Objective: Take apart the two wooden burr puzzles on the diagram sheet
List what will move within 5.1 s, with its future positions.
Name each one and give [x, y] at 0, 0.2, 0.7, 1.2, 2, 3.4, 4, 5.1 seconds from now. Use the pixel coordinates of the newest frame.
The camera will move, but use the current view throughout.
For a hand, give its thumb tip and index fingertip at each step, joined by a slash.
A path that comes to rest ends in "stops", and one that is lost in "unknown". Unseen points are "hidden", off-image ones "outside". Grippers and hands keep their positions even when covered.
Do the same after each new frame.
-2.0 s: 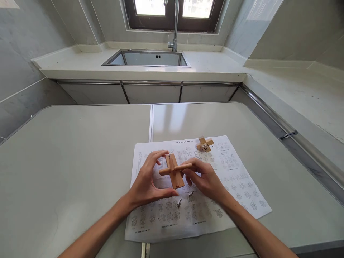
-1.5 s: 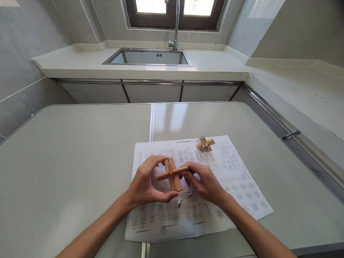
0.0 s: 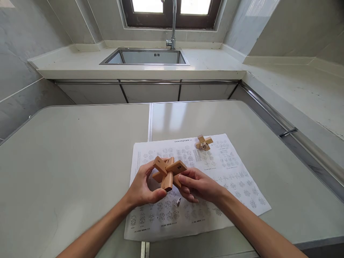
flat wooden puzzle piece with side notch: [162, 168] [163, 169] [169, 172] [169, 174] [171, 177] stops
flat wooden puzzle piece with closed slot: [172, 170] [173, 172] [173, 173] [172, 175] [172, 176] [169, 177] [168, 178] [167, 175]
left hand: [167, 194]/[173, 165] [172, 197]/[172, 168] [175, 194]/[170, 173] [177, 197]/[171, 169] [179, 199]/[172, 165] [179, 195]/[175, 162] [179, 199]/[174, 163] [178, 196]/[175, 159]
right hand: [178, 177]/[181, 187] [179, 178]/[173, 183] [178, 174]/[180, 175] [177, 175]/[182, 178] [179, 173]/[179, 174] [177, 169]/[178, 176] [177, 170]/[177, 173] [180, 169]/[180, 172]

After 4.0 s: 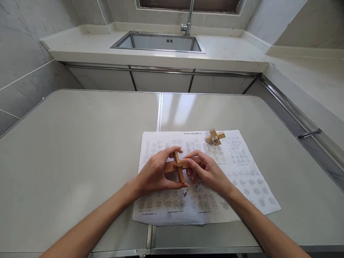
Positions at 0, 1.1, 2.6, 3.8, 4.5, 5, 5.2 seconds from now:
flat wooden puzzle piece with side notch: [180, 166] [181, 165] [184, 167] [177, 161] [185, 154] [180, 157] [180, 156]
flat wooden puzzle piece with side notch: [179, 168] [180, 165] [181, 167] [182, 169] [190, 163] [184, 165] [184, 165]
flat wooden puzzle piece with closed slot: [176, 166] [176, 163] [178, 166] [180, 165] [184, 160] [181, 162] [181, 162]
left hand: [185, 187]/[184, 152] [186, 184]/[186, 148] [189, 190]/[187, 150] [189, 184]/[184, 156] [194, 191]/[188, 149] [190, 172]/[184, 152] [190, 173]/[183, 152]
right hand: [187, 159]/[185, 163] [191, 159]/[189, 161] [191, 160]/[189, 161] [190, 164]/[187, 163] [195, 155]/[197, 162] [193, 158]/[196, 164] [193, 159]/[195, 164]

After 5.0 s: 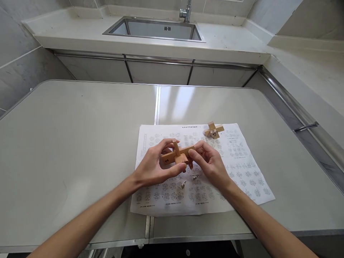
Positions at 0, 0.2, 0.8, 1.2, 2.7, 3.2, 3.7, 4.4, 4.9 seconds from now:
flat wooden puzzle piece with side notch: [177, 150] [177, 149] [177, 152] [177, 152] [176, 154] [173, 157] [181, 163] [184, 153] [179, 157]
flat wooden puzzle piece with side notch: [182, 158] [181, 159] [182, 161] [182, 160] [179, 164] [177, 158] [178, 157] [167, 146] [170, 149]
flat wooden puzzle piece with closed slot: [178, 155] [178, 155] [180, 156] [179, 156] [179, 159] [179, 160] [182, 162] [167, 148] [169, 151]
left hand: [187, 165]/[181, 145] [187, 167]/[180, 145] [188, 178]/[180, 144] [186, 178]/[180, 142] [181, 171]/[181, 146] [185, 188]/[182, 134] [186, 173]/[187, 142] [175, 156]/[168, 127] [177, 161]/[171, 130]
right hand: [190, 151]/[193, 157] [190, 152]/[193, 157] [190, 154]/[190, 155] [191, 155]/[191, 155] [189, 159]/[190, 160] [188, 163]/[189, 163] [180, 178]/[181, 139] [178, 165]/[183, 136] [175, 170]/[173, 143]

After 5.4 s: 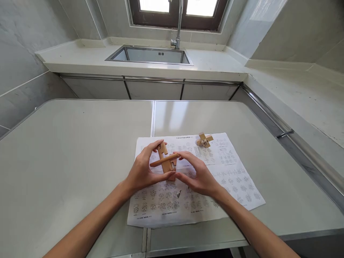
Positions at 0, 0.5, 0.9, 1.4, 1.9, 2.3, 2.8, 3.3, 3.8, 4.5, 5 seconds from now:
flat wooden puzzle piece with side notch: [165, 158] [168, 163] [167, 160] [173, 165] [175, 164] [176, 164] [164, 154] [164, 158] [166, 162] [163, 166] [153, 159]
flat wooden puzzle piece with closed slot: [165, 160] [168, 168] [172, 168] [181, 166] [184, 166] [188, 167] [184, 163] [184, 166] [183, 167] [178, 166] [172, 165]
left hand: [172, 172]/[164, 142] [175, 176]/[168, 148] [175, 175]/[179, 158] [170, 166]/[181, 154] [170, 166]/[183, 153] [168, 165]/[180, 154] [163, 157]/[161, 161] [164, 160]/[158, 168] [166, 164]/[160, 172] [175, 172]/[169, 155] [177, 178]/[177, 153]
right hand: [175, 174]/[173, 153] [181, 164]/[178, 164] [183, 162]/[180, 161] [185, 159]/[180, 159] [185, 164]/[182, 161] [190, 157]/[185, 159] [183, 156]/[182, 152] [183, 159]/[180, 153] [183, 159]/[181, 155] [182, 162]/[178, 155] [180, 165]/[175, 156]

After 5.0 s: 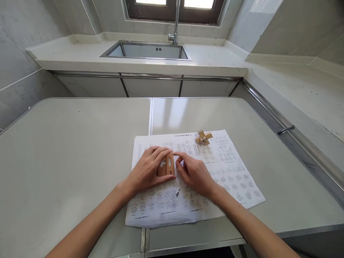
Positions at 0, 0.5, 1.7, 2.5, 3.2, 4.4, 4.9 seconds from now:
flat wooden puzzle piece with side notch: [163, 166] [147, 150] [144, 143] stops
flat wooden puzzle piece with side notch: [150, 158] [142, 152] [135, 147] stops
flat wooden puzzle piece with closed slot: [170, 164] [153, 148] [151, 141] stops
notched pale wooden block: [203, 138] [203, 138] [204, 136] [184, 146] [173, 171] [173, 167] [172, 165]
notched pale wooden block: [204, 138] [204, 138] [207, 136] [183, 147] [173, 167] [169, 163] [171, 155]
notched pale wooden block: [204, 140] [204, 140] [203, 139] [185, 146] [173, 161] [175, 161] [177, 152]
left hand: [175, 177]/[175, 152] [160, 153]/[152, 138] [174, 177]/[167, 183] [171, 164]/[164, 162] [174, 180]/[176, 167] [175, 175]/[168, 157] [173, 170]/[169, 154]
right hand: [179, 163]/[173, 155] [179, 164]/[173, 156] [203, 133]/[195, 141] [182, 153]/[177, 167] [176, 174]/[176, 185] [175, 167]/[174, 163] [180, 160]/[177, 155]

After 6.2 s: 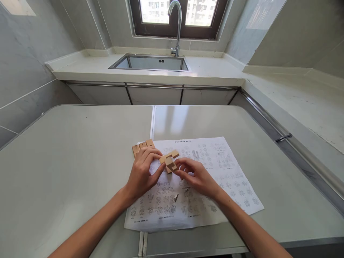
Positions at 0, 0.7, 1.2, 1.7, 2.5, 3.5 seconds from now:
notched pale wooden block: [168, 168] [168, 168] [168, 168] [168, 168] [168, 167] [159, 176]
notched pale wooden block: [169, 157] [157, 158] [161, 165] [164, 168] [161, 169] [153, 175]
notched pale wooden block: [171, 164] [177, 159] [176, 162] [176, 165] [174, 167] [164, 177]
left hand: [165, 163]/[163, 162] [156, 161]/[153, 166] [161, 168]/[157, 172] [165, 175]/[160, 175] [171, 180]/[168, 159] [165, 185]/[167, 168]
right hand: [174, 171]/[173, 167] [181, 167]/[185, 167] [180, 170]/[185, 171] [178, 174]/[182, 173] [176, 177]/[174, 171] [175, 186]/[166, 180]

